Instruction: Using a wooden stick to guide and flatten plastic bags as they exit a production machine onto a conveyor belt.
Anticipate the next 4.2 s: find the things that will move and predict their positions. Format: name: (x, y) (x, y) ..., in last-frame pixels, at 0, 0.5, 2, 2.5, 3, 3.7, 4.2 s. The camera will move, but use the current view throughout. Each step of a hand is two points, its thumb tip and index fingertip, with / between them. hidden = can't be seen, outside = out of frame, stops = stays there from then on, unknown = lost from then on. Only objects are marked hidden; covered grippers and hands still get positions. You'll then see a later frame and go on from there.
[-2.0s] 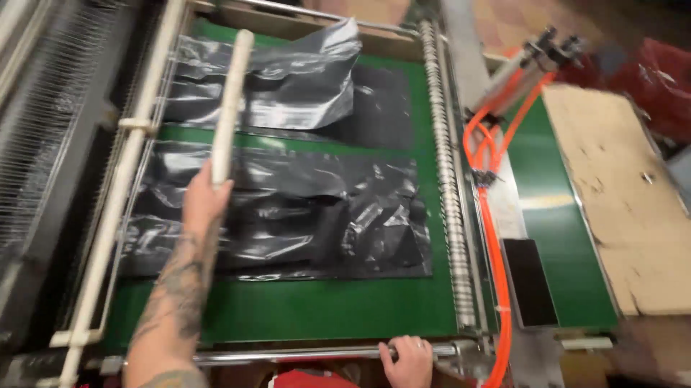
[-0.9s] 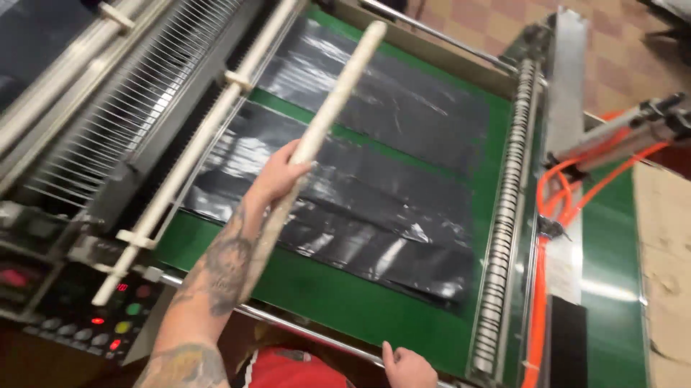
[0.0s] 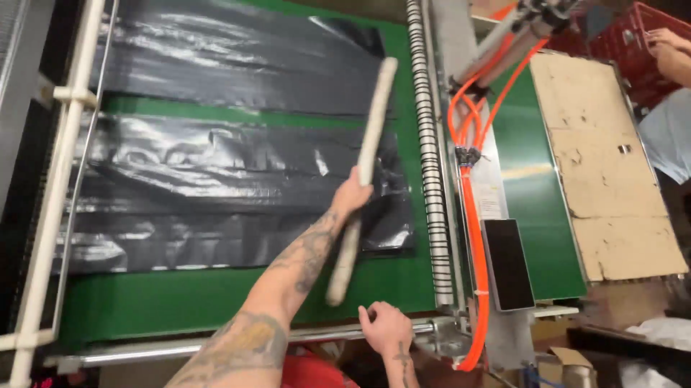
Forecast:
long pale wooden stick: (365, 178) (279, 208) (256, 203) (206, 209) (229, 214) (211, 162) (297, 206)
left hand: (365, 184)/(356, 168) (276, 259)/(260, 227) (239, 309)/(220, 281) (232, 303)/(201, 285) (244, 319)/(220, 300) (219, 160)/(203, 142) (294, 233)/(288, 204)
right hand: (362, 307)/(370, 319) (351, 281)/(361, 268) (350, 292)/(360, 294) unknown

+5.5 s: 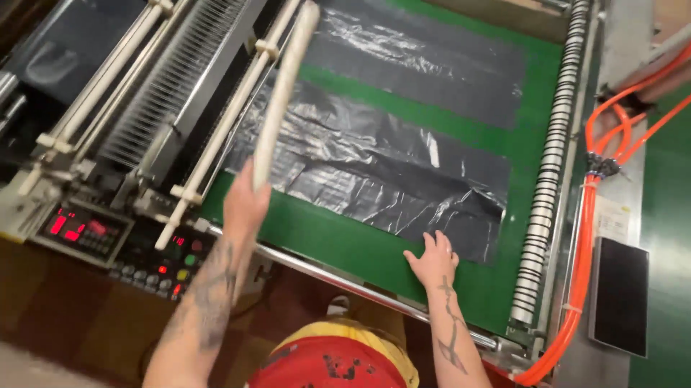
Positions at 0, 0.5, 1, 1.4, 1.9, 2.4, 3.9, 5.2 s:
long pale wooden stick: (265, 156) (378, 146) (378, 158) (283, 135) (261, 81) (425, 174) (405, 151) (251, 117)
left hand: (268, 186)/(252, 160) (390, 148)/(377, 131) (356, 197)/(353, 167) (274, 228)/(257, 205) (264, 127)/(245, 101) (434, 164)/(427, 159) (436, 172)/(428, 154) (262, 141)/(238, 122)
right hand: (406, 253)/(425, 235) (405, 255)/(424, 237) (418, 245)/(431, 232) (406, 250)/(425, 235) (404, 254)/(418, 239) (410, 261)/(412, 255) (412, 257)/(416, 250) (403, 251)/(417, 248)

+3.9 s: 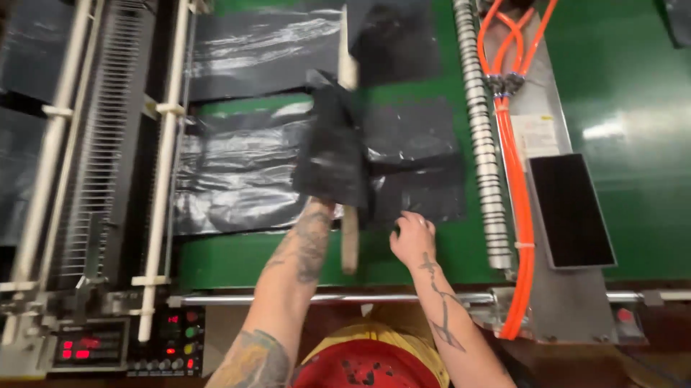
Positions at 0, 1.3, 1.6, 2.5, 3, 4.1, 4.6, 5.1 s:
long pale wooden stick: (348, 135) (178, 171) (307, 155) (217, 180) (185, 169) (275, 182) (190, 179) (385, 159)
left hand: (385, 141)/(372, 128) (199, 189)/(169, 180) (316, 149)/(299, 139) (239, 263)/(215, 246) (202, 192)/(175, 178) (278, 275)/(260, 254) (204, 206)/(179, 192) (371, 147)/(372, 141)
right hand: (393, 233)/(396, 225) (381, 232)/(396, 223) (383, 232)/(397, 222) (381, 233)/(396, 212) (386, 237)/(395, 221) (386, 226)/(400, 208) (384, 236)/(398, 216) (386, 241)/(397, 221)

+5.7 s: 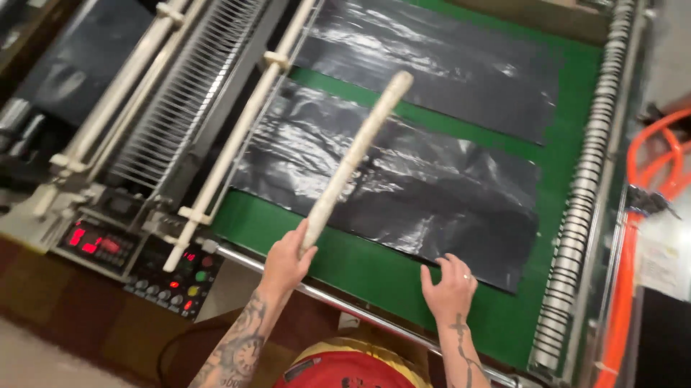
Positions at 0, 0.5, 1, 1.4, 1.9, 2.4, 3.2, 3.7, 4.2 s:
long pale wooden stick: (350, 164) (253, 121) (439, 176) (421, 189) (284, 108) (293, 104) (424, 175) hidden hidden
left hand: (314, 248)/(306, 220) (257, 176)/(241, 152) (430, 176)/(430, 153) (410, 210)/(408, 183) (280, 214)/(262, 192) (294, 143)/(279, 117) (361, 243)/(364, 218) unknown

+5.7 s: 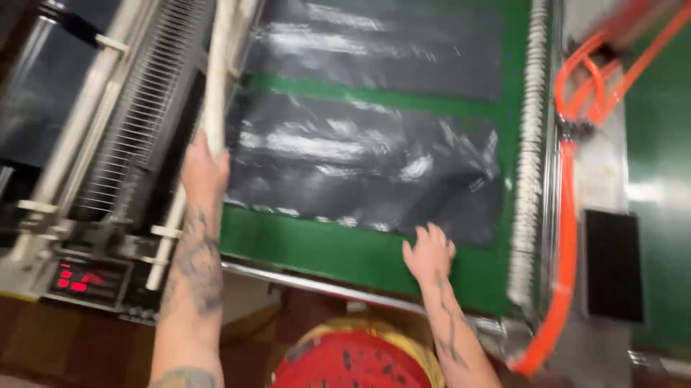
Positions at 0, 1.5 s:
long pale wooden stick: (216, 108) (279, 163)
left hand: (229, 153)/(206, 132) (271, 259)/(260, 250)
right hand: (407, 245)/(419, 231) (385, 305)/(412, 320)

